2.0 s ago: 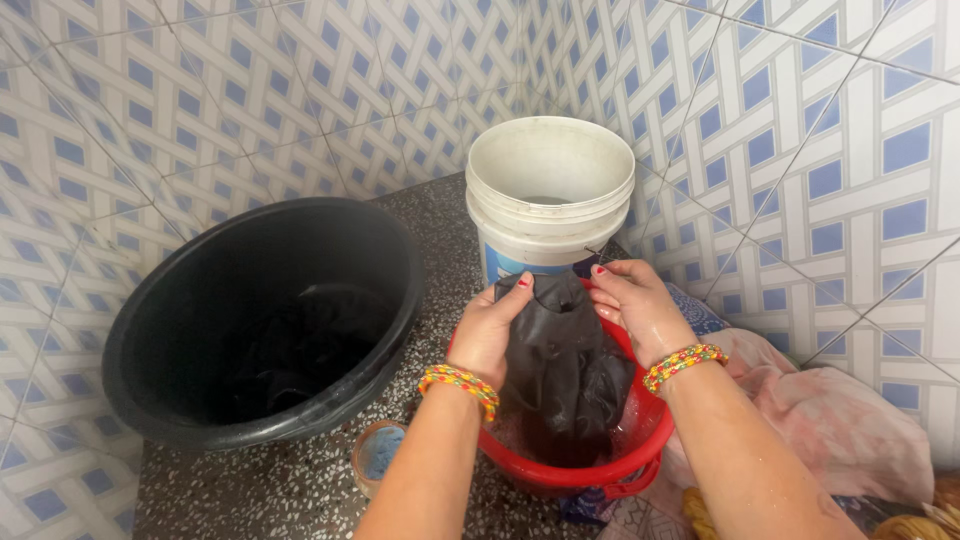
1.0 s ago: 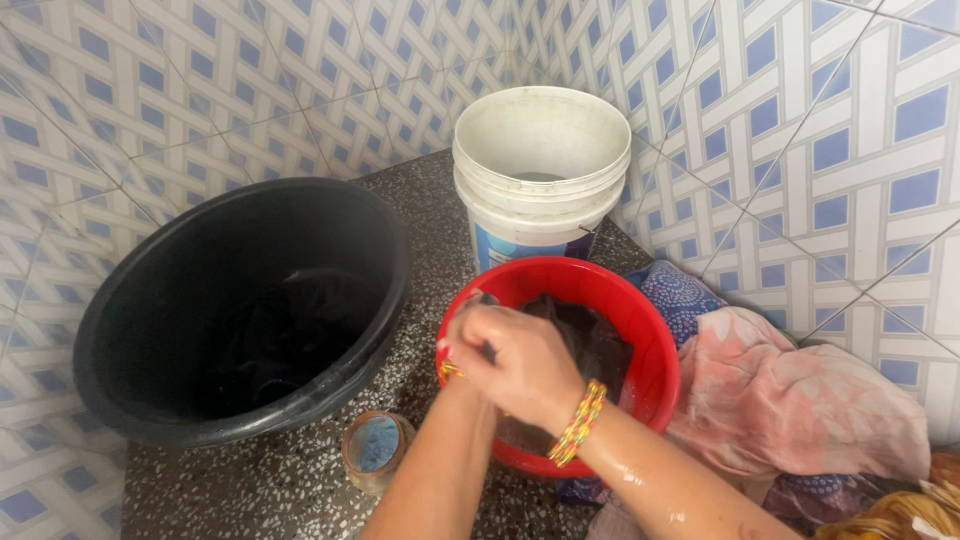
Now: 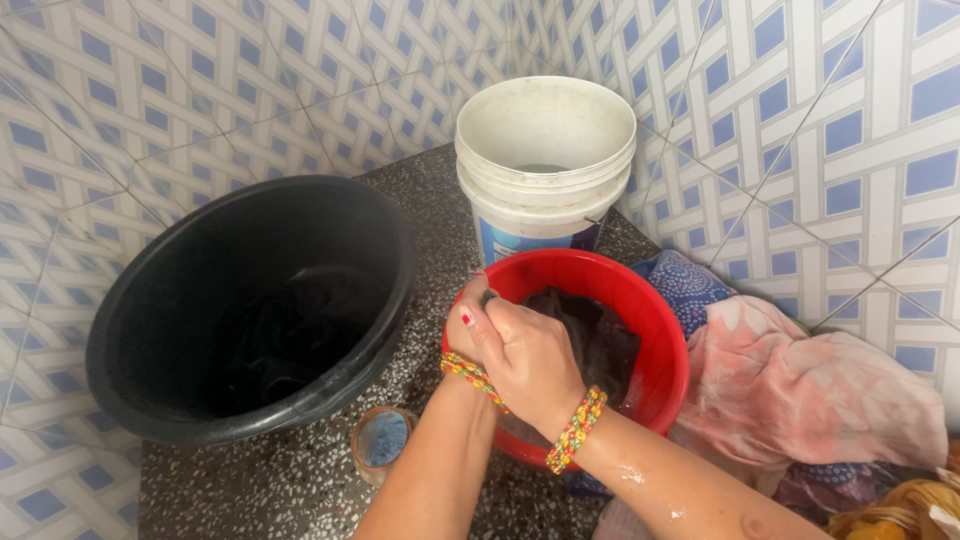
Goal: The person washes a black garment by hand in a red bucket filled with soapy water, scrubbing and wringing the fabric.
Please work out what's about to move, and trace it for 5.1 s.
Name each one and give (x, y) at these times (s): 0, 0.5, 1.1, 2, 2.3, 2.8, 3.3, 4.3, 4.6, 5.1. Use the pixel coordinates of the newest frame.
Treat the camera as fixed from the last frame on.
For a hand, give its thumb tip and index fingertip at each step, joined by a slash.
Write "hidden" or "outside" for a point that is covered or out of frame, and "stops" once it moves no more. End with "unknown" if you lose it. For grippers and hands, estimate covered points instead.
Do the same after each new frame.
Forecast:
black garment: (593, 342) (561, 370) (544, 368) (550, 341) (543, 360) (563, 376) (566, 375) (583, 342) (547, 391) (549, 385)
left hand: (487, 268)/(506, 292) (556, 264)/(582, 303) (515, 270)/(524, 280) (444, 262)/(458, 268) (507, 284)/(474, 266) (530, 290)/(553, 293) (536, 280)/(554, 302) (498, 288)/(512, 288) (507, 302)/(533, 307) (507, 282)/(533, 284)
right hand: (483, 308)/(506, 331) (565, 258)/(566, 274) (537, 293)/(540, 310) (619, 263)/(615, 268) (563, 261)/(574, 268) (531, 257)/(549, 288) (553, 255)/(564, 282) (454, 363)/(488, 361) (513, 284)/(535, 306) (521, 269)/(534, 293)

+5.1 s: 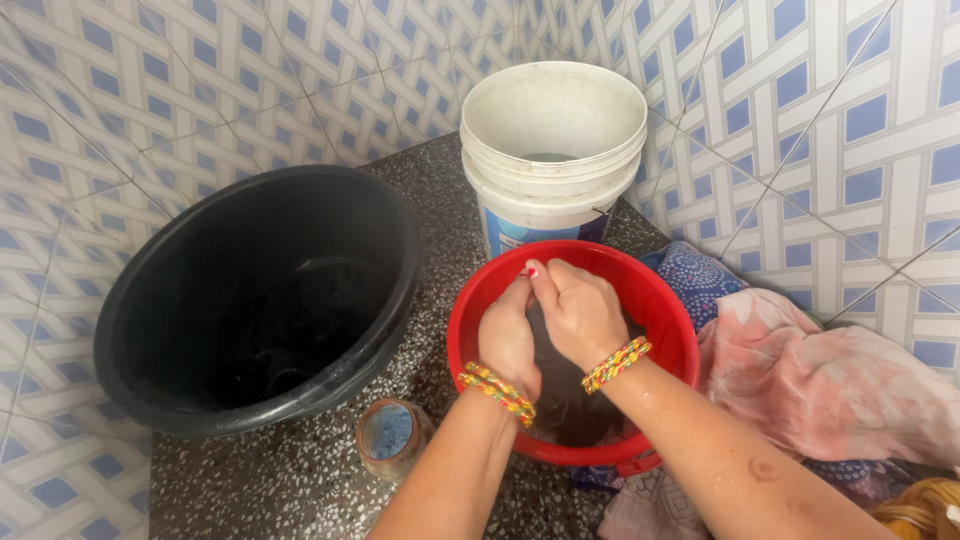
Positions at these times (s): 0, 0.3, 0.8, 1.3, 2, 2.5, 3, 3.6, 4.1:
black garment: (561, 382) (592, 334) (555, 369) (532, 364) (558, 368) (568, 349) (542, 376) (544, 404) (585, 396)
left hand: (518, 277)/(544, 279) (494, 275)/(517, 285) (517, 274)/(506, 288) (481, 306)/(464, 281) (474, 307)/(470, 299) (487, 293)/(473, 292) (488, 292)/(471, 290) (487, 296)/(472, 294) (488, 296)/(474, 297)
right hand: (532, 264)/(545, 288) (460, 348)/(494, 359) (558, 288)/(587, 289) (537, 429)/(527, 372) (565, 400)/(556, 386) (551, 398)/(549, 389) (588, 426)/(567, 402) (565, 430)/(518, 372) (579, 407)/(549, 357)

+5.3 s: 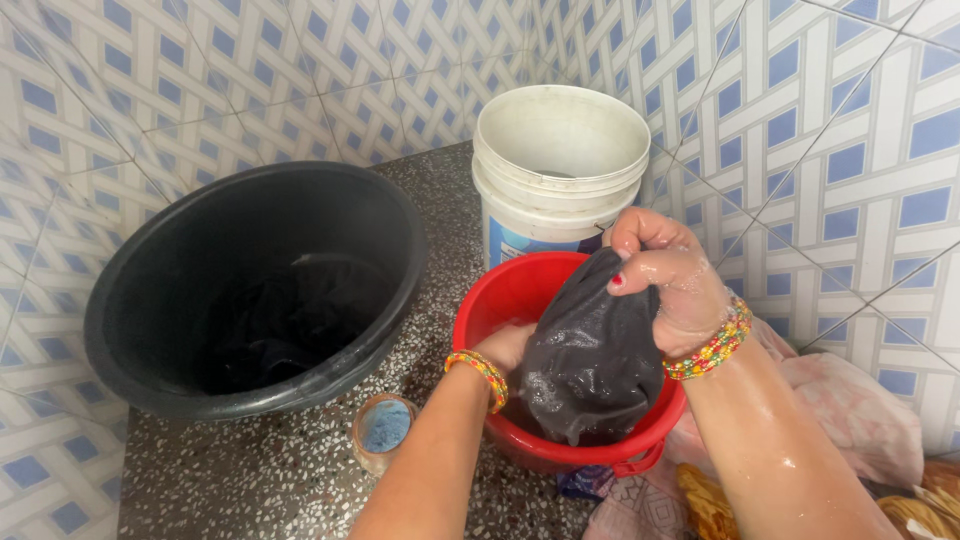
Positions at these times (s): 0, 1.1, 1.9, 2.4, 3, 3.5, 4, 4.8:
black garment: (588, 357) (573, 363) (596, 346) (602, 293) (580, 339) (586, 350) (539, 328) (540, 325)
left hand: (552, 318)/(562, 329) (588, 261)/(583, 268) (538, 333)/(529, 324) (506, 193)/(490, 202) (545, 251)/(530, 248) (569, 300)/(561, 278) (494, 255)/(489, 247) (498, 236)/(505, 230)
right hand: (624, 281)/(635, 253) (570, 304)/(556, 259) (654, 246)/(639, 229) (773, 198)/(779, 164) (606, 274)/(590, 244) (585, 262)/(586, 236) (561, 382)/(581, 384) (552, 377)/(559, 373)

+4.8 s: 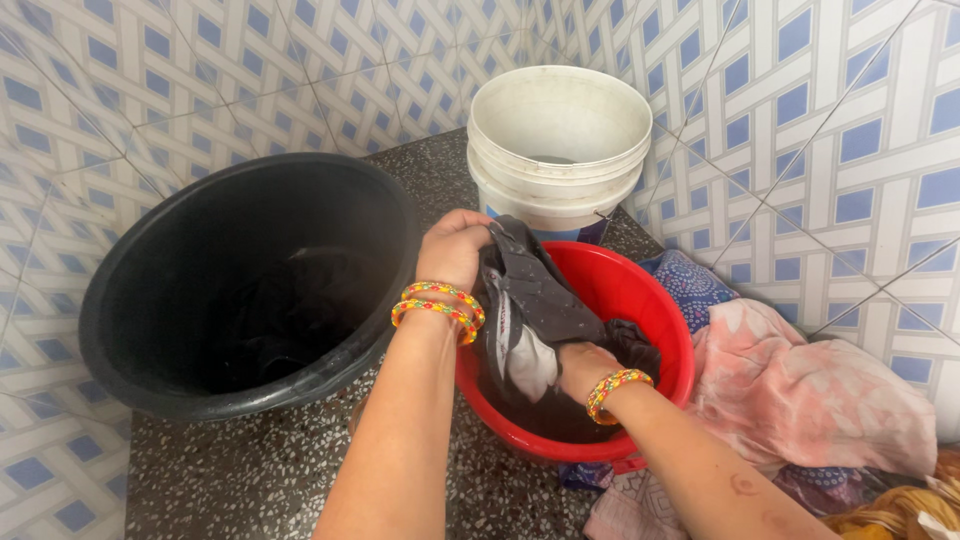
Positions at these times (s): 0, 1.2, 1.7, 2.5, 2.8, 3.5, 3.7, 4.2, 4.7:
black garment: (540, 322) (549, 367) (565, 359) (568, 386) (546, 369) (611, 319) (549, 278) (553, 241) (568, 272)
left hand: (492, 233)/(499, 226) (514, 337)/(521, 348) (524, 295)/(525, 295) (530, 307)/(525, 301) (519, 324)/(524, 282) (636, 313)/(531, 214) (560, 273)/(511, 225) (559, 263)/(507, 229) (570, 280)/(580, 236)
right hand: (555, 374)/(562, 369) (531, 378)/(531, 306) (509, 423)/(515, 352) (530, 391)/(520, 370) (552, 345)/(535, 319) (579, 276)/(563, 204) (541, 311)/(553, 208) (523, 341)/(606, 239) (551, 341)/(540, 288)

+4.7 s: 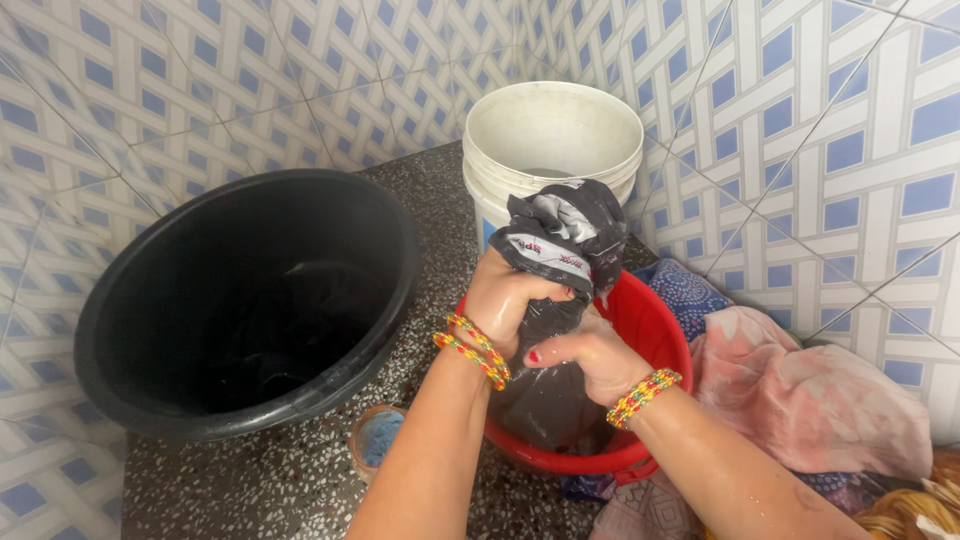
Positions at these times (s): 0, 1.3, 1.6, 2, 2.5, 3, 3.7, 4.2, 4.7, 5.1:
black garment: (558, 285) (568, 275) (522, 277) (450, 265) (550, 227) (557, 299) (560, 355) (526, 313) (567, 272) (573, 266)
left hand: (559, 294)/(567, 251) (602, 369)/(605, 352) (575, 339)/(566, 320) (487, 249)/(497, 254) (556, 236)/(571, 223) (504, 222)/(562, 256) (528, 298)/(608, 315) (487, 270)/(555, 246) (463, 210)/(549, 191) (452, 198)/(540, 167)
right hand: (543, 353)/(531, 300) (542, 294)/(545, 271) (521, 295)/(560, 273) (519, 365)/(536, 294) (543, 321)/(551, 279) (574, 398)/(540, 344) (547, 281)/(571, 276) (530, 285)/(534, 243) (575, 347)/(617, 276) (609, 353)/(602, 328)

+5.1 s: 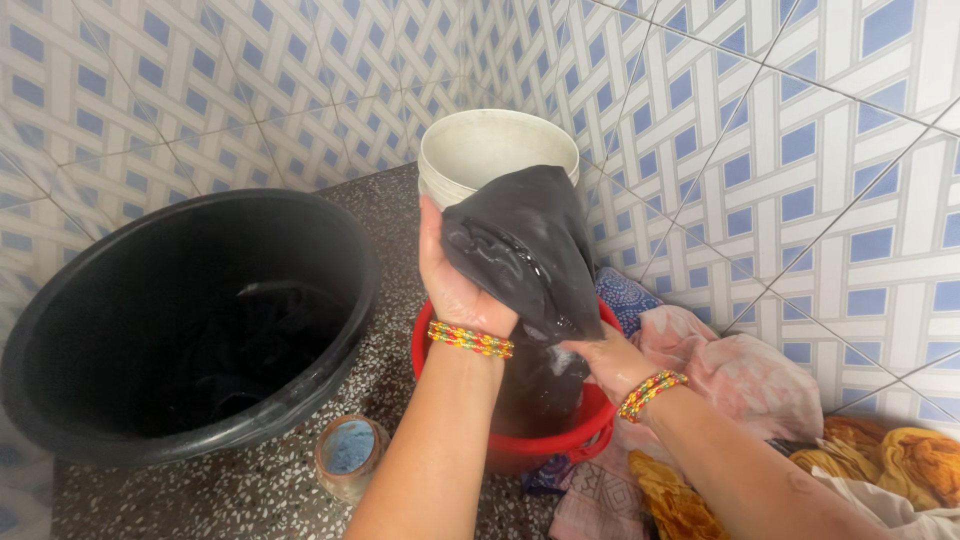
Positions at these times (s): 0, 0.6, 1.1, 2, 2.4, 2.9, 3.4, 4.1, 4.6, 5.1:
black garment: (528, 262) (513, 290) (481, 289) (530, 284) (533, 319) (540, 310) (519, 314) (546, 337) (534, 346) (536, 350)
left hand: (422, 198)/(498, 174) (504, 271)/(531, 281) (493, 274)/(516, 278) (467, 245)/(504, 237) (505, 304)/(511, 317) (507, 289)/(545, 297) (500, 303)/(515, 304) (579, 327)/(545, 278) (482, 273)/(497, 266) (488, 273)/(470, 269)
right hand: (561, 344)/(555, 323) (492, 342)/(536, 303) (509, 311)/(519, 312) (635, 250)/(566, 260) (584, 260)/(597, 232) (463, 345)/(489, 338) (481, 323)/(499, 335) (586, 253)/(573, 260) (556, 330)/(567, 331) (531, 278)/(527, 277)

